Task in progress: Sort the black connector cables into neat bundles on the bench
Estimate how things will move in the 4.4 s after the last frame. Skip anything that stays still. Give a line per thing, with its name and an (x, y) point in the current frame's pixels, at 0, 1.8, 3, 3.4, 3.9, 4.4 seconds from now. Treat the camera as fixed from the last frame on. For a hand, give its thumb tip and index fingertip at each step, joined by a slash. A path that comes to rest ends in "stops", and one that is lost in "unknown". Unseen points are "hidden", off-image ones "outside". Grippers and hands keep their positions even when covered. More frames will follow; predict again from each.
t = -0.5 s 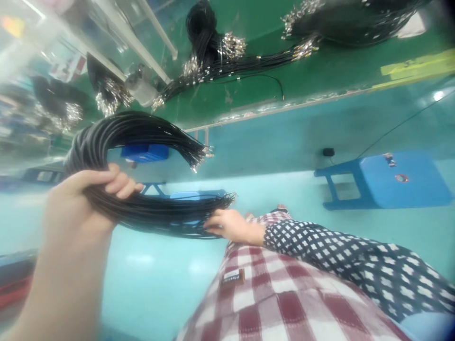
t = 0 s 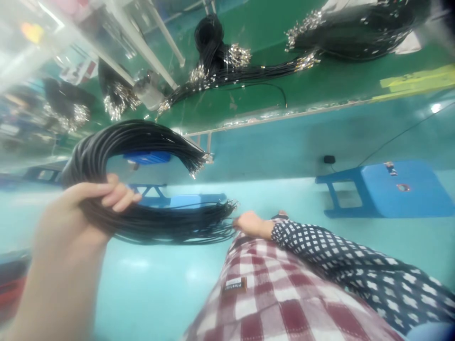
thick black cable bundle: (84, 166) (1, 107) (88, 121) (96, 122) (46, 108) (68, 112)
left hand: (114, 189)/(105, 189) (13, 147)/(17, 153) (92, 151)/(102, 155) (104, 157)/(114, 158) (64, 134)/(70, 135) (89, 143)/(102, 134)
right hand: (233, 229)/(235, 229) (131, 134)/(130, 136) (127, 134)/(129, 134) (130, 132)/(133, 133) (106, 134)/(109, 133) (88, 143)/(89, 142)

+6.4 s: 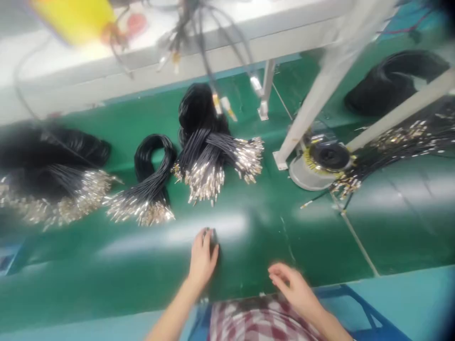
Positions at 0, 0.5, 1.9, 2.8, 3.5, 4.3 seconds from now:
long black cable bundle: (419, 147) (419, 147) (419, 147) (415, 134) (420, 130) (436, 131)
left hand: (213, 244)/(212, 232) (231, 244)/(220, 234) (404, 186)/(393, 165) (345, 214)/(336, 208) (346, 219)/(337, 215) (341, 215)/(339, 213)
right hand: (271, 274)/(269, 275) (365, 281)/(353, 276) outside (359, 148)/(351, 148) (361, 149)/(354, 152) (363, 154)/(363, 158)

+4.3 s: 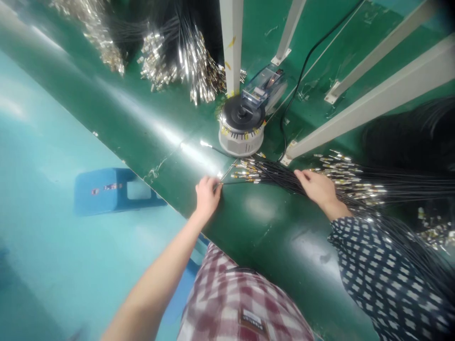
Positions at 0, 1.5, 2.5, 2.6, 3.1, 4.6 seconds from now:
long black cable bundle: (395, 229) (359, 233) (382, 250) (382, 250) (404, 257) (406, 317)
left hand: (219, 185)/(220, 184) (205, 225)/(206, 224) (208, 251)/(205, 250) (207, 249)/(204, 248) (286, 228)/(295, 203) unknown
right hand: (296, 172)/(298, 180) (276, 230)/(279, 223) (261, 243)/(258, 243) (263, 246)/(259, 245) (333, 277)/(331, 269) outside/(454, 336)

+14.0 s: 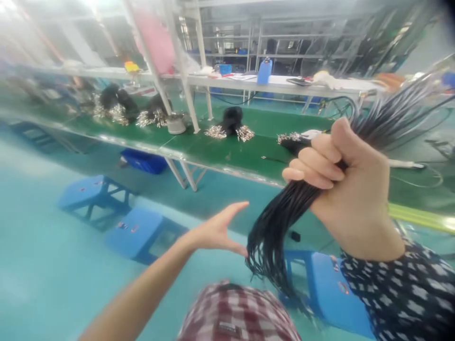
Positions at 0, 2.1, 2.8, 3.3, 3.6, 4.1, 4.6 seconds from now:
long black cable bundle: (299, 194) (226, 155) stops
single black connector cable: hidden (194, 151) (184, 147) (183, 143) (180, 143) (171, 146) (169, 142)
left hand: (248, 257)/(252, 205) (176, 153)/(180, 154) (173, 141)/(175, 145) (172, 137)/(171, 138) (176, 138)/(177, 140) (166, 145)/(164, 145) (167, 138)/(168, 141)
right hand: (339, 106)/(346, 162) (214, 141)/(214, 147) (189, 150)/(189, 152) (189, 146)/(190, 150) (185, 145)/(185, 149) (188, 150)/(188, 150) (188, 145)/(188, 147)

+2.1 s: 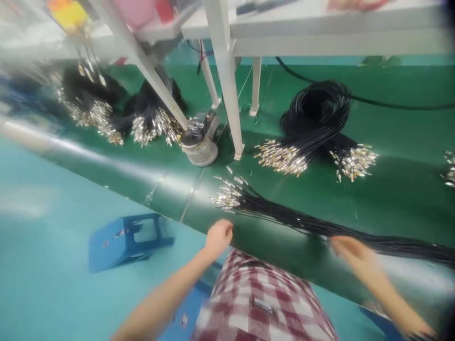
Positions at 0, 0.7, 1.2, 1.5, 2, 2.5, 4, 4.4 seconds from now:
single black connector cable: (259, 220) (252, 241) (250, 238) (240, 231) (224, 246) (222, 247) (210, 245) (212, 246)
single black connector cable: hidden hidden hidden hidden hidden hidden (264, 267) (229, 248)
left hand: (228, 231)/(234, 230) (226, 231)/(228, 229) (224, 232)/(222, 235) (231, 225)/(231, 219) (208, 230)/(210, 247) (210, 221)/(214, 232) (216, 224)/(225, 225) (216, 227)/(230, 223)
right hand: (337, 239)/(330, 246) (262, 242)/(262, 245) (263, 241)/(264, 244) (251, 234)/(253, 244) (247, 216)/(246, 212) (250, 217)/(250, 218) (274, 276)/(275, 276) (228, 247)/(231, 251)

